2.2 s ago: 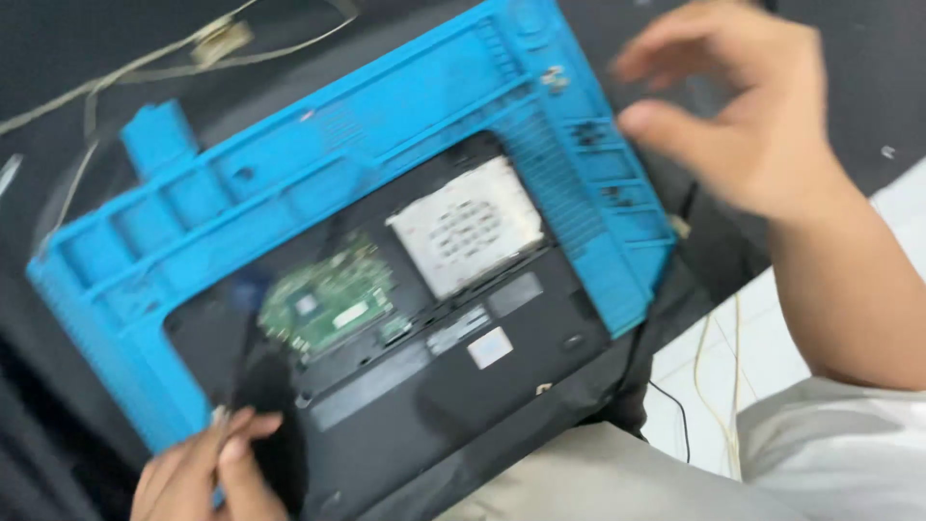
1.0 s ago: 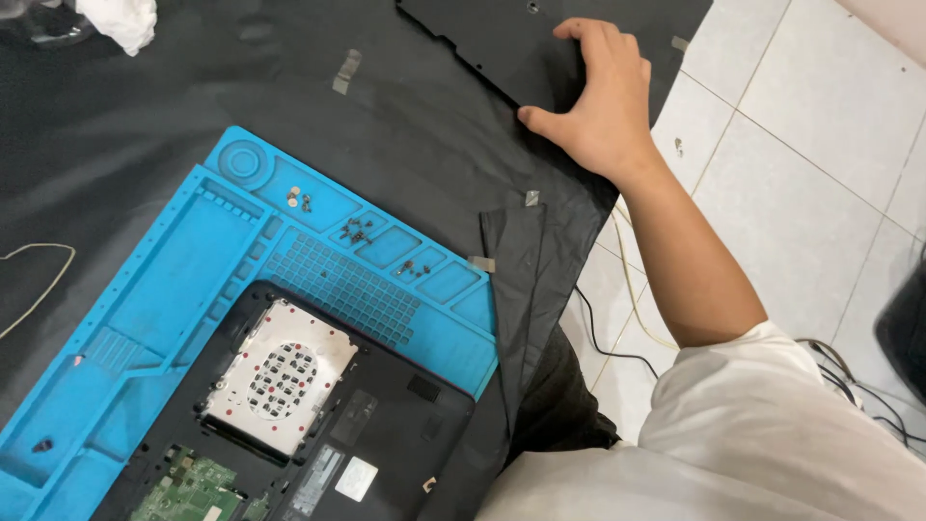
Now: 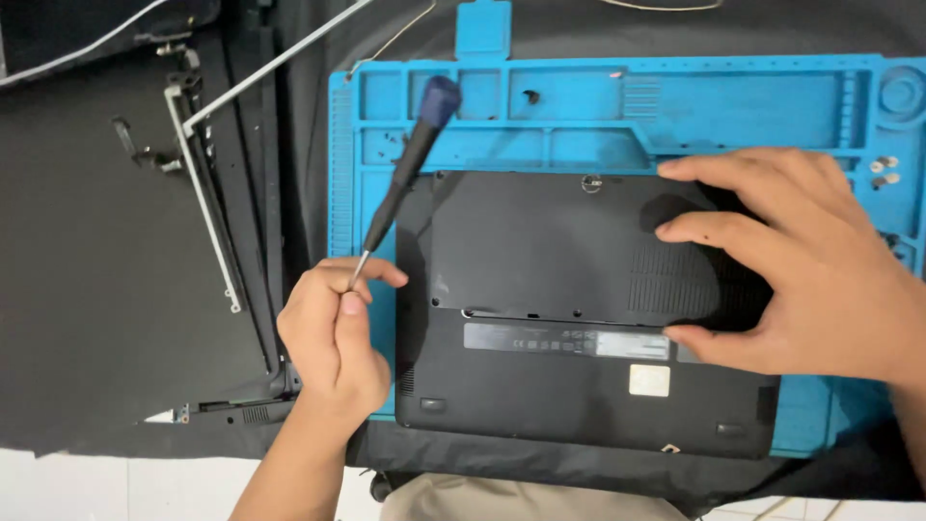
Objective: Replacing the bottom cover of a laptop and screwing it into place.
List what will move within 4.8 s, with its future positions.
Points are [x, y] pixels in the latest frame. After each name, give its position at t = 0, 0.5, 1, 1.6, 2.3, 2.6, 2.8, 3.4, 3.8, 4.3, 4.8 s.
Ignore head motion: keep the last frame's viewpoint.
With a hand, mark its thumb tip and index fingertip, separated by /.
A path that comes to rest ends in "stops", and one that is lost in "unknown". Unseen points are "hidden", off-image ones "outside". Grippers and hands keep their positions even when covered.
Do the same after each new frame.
black vented laptop cover panel: [596, 249] [590, 250] [581, 240] [583, 241] [584, 254] [578, 253] [575, 274] [594, 283] [545, 310] [575, 230] [581, 235]
black screwdriver with blue cap: [401, 185] [419, 188] [466, 206] [450, 199] [422, 187] [425, 185] [431, 176] [374, 158] [417, 166] [343, 158] [354, 159]
left hand: [351, 284]/[362, 291] [413, 301]/[365, 297] [433, 298]/[391, 298] [432, 288]/[396, 294] [436, 287]/[386, 298] [437, 289]/[385, 292] [435, 287]/[380, 293] [418, 283]/[362, 294] [433, 313]/[383, 308] [426, 293]/[365, 297] [424, 288]/[367, 300]
right hand: [684, 324]/[673, 235] [666, 323]/[652, 243] [663, 315]/[646, 234] [666, 293]/[661, 224] [673, 320]/[641, 227] [666, 317]/[633, 221] [669, 323]/[627, 228] [644, 284]/[629, 208] [561, 283]/[542, 238] [698, 328]/[784, 221] [769, 176]/[737, 139]

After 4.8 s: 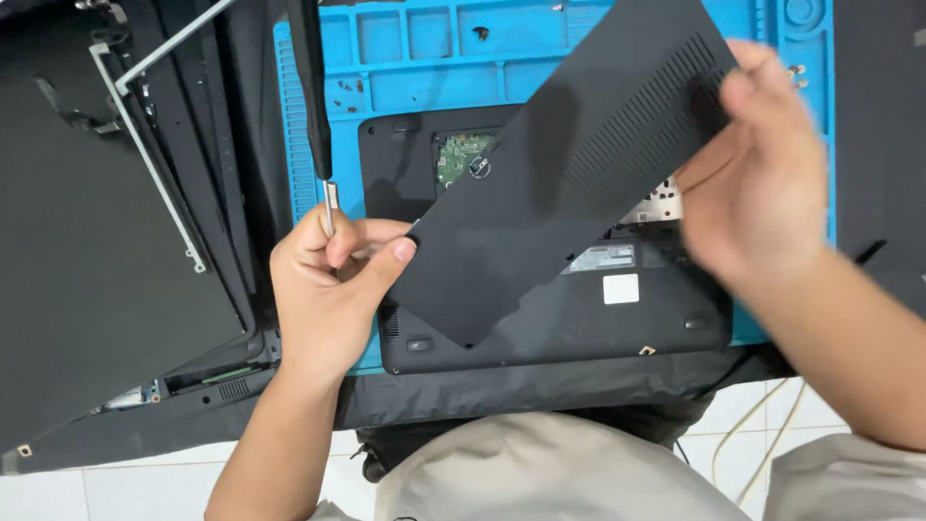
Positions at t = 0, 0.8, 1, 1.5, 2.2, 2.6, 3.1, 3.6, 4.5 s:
black vented laptop cover panel: [557, 166] [585, 94] [577, 111] [660, 95] [559, 243] [449, 227] [569, 93] [594, 160] [567, 180]
black screwdriver with blue cap: [314, 109] [286, 106] [291, 108] [316, 106] [381, 122] [272, 142] [214, 133] [274, 136] [315, 152]
left hand: [403, 243]/[344, 260] [373, 210]/[329, 234] [379, 214]/[331, 237] [392, 226]/[345, 244] [435, 267]/[378, 265] [394, 244]/[329, 261] [322, 227]/[327, 264] [357, 235]/[334, 278] [393, 240]/[349, 280]
right hand: [736, 83]/[702, 51] [753, 87]/[760, 42] [745, 91]/[740, 52] [849, 67]/[837, 41] [530, 129]/[511, 71] [475, 187]/[444, 122] [656, 92]/[710, 100] [629, 131]/[586, 61] [593, 158]/[555, 102]

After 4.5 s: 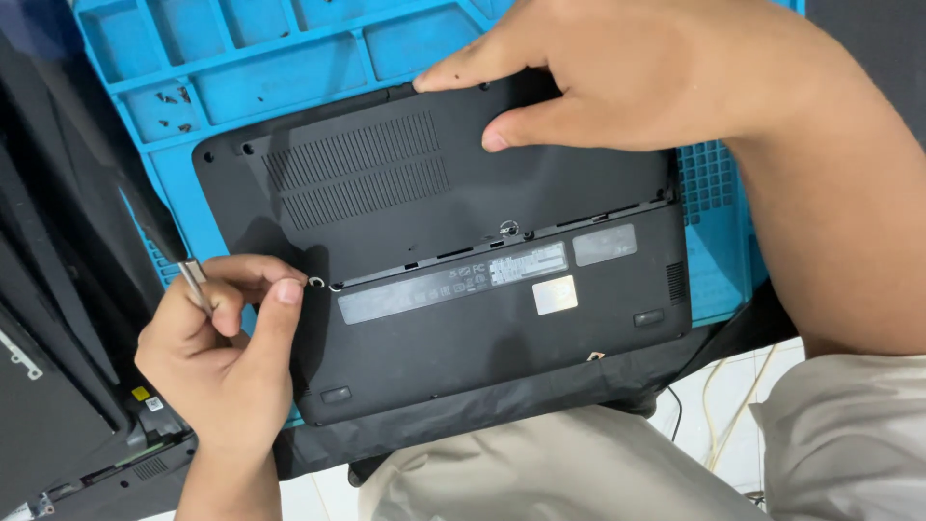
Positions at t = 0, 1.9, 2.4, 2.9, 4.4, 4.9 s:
black vented laptop cover panel: [470, 174] [496, 168] [490, 172] [483, 178] stops
black screwdriver with blue cap: [145, 200] [301, 171] [316, 170] [307, 170] [261, 175] [271, 178]
left hand: [284, 277]/[236, 339] [316, 285]/[275, 326] [324, 301]/[286, 320] [324, 299]/[274, 334] [313, 295]/[273, 331] [310, 295]/[273, 329]
right hand: [493, 144]/[432, 79] [528, 170]/[535, 122] unknown

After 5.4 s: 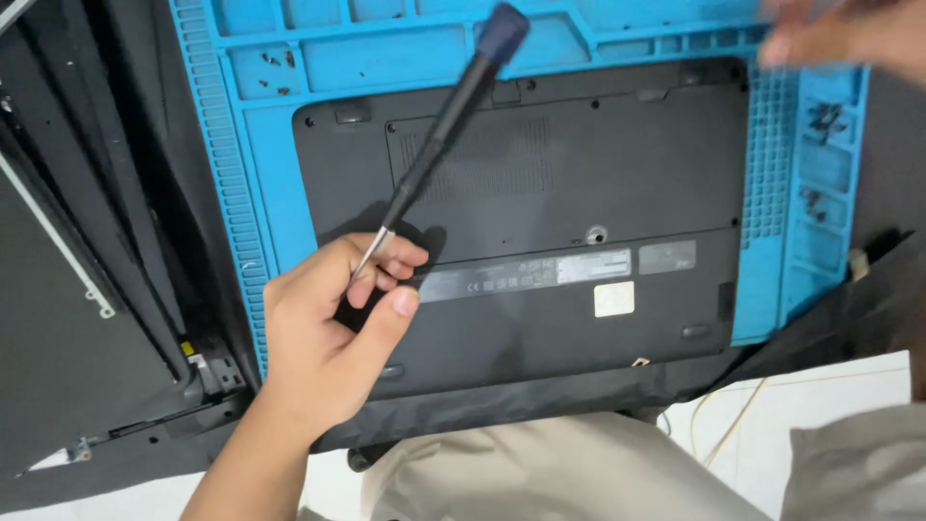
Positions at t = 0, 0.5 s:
left hand: [405, 282]/[405, 253] [416, 286]/[387, 293]
right hand: [821, 79]/[831, 44] [761, 112]/[768, 90]

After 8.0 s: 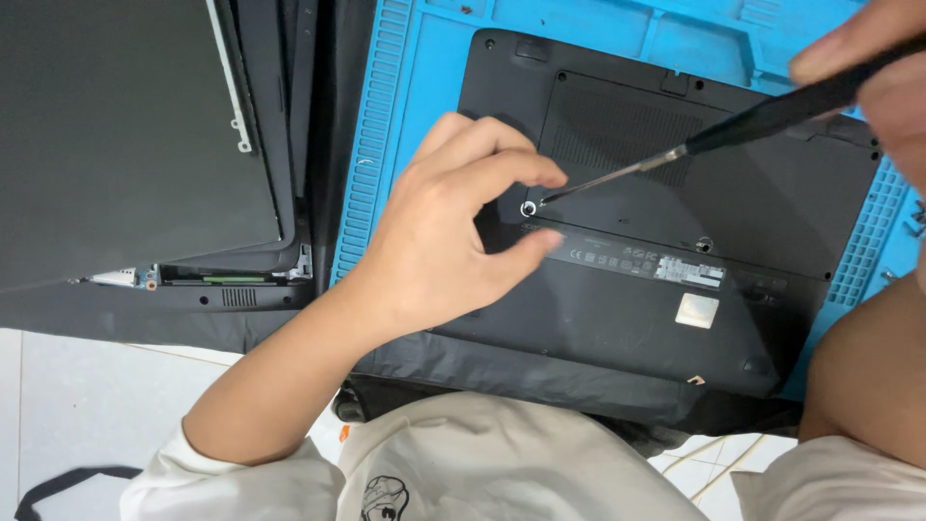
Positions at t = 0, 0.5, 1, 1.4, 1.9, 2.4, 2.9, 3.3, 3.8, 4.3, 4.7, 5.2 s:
black screwdriver with blue cap: hidden hidden [721, 146] [710, 154] [709, 154] [706, 155] [692, 152] [680, 154] [656, 159] [651, 169] [607, 208] hidden
left hand: [551, 241]/[555, 186] [519, 210]/[525, 191] [524, 212]/[529, 193] [520, 212]/[526, 194] [521, 192]/[529, 187] [553, 218]/[560, 180] [548, 200]/[557, 186] [548, 210]/[554, 187] [547, 206]/[550, 186] [548, 208]/[553, 193] [555, 216]/[557, 194] [541, 229]/[547, 200]

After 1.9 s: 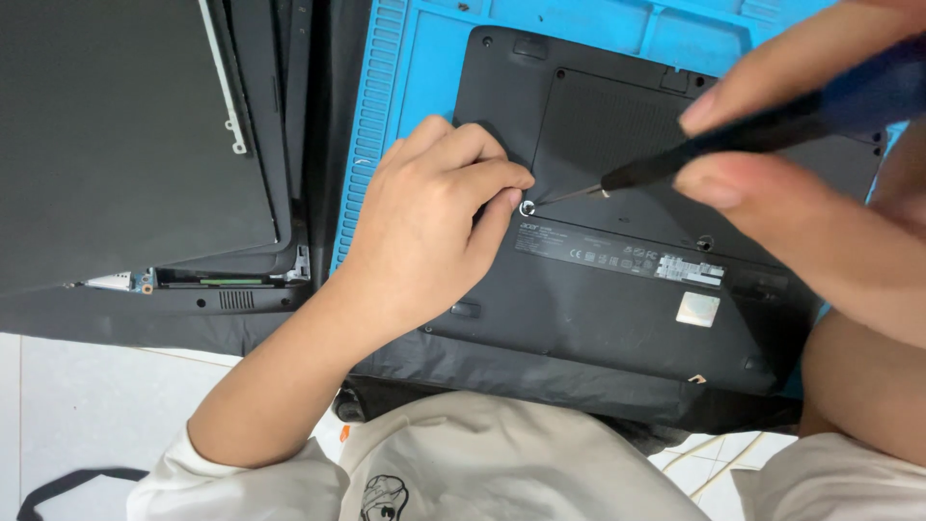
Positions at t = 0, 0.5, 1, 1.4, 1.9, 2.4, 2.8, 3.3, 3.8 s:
black screwdriver with blue cap: [694, 153] [691, 154] [678, 151] [666, 154] [642, 159] [637, 169] [595, 209] hidden hidden
left hand: [510, 194]/[519, 189] [543, 220]/[548, 181] [537, 202]/[545, 188] [538, 212]/[542, 189] [536, 207]/[538, 188] [537, 210]/[542, 195] [544, 217]/[546, 196] [531, 231]/[536, 201] [533, 238]/[540, 202]
right hand: [735, 174]/[778, 9] [686, 191]/[779, 45] [698, 193]/[757, 10] [670, 197]/[706, 83] [654, 206]/[705, 86] [652, 194]/[698, 49] [577, 252]/[622, 99] [570, 251]/[609, 182] [596, 258]/[585, 259]

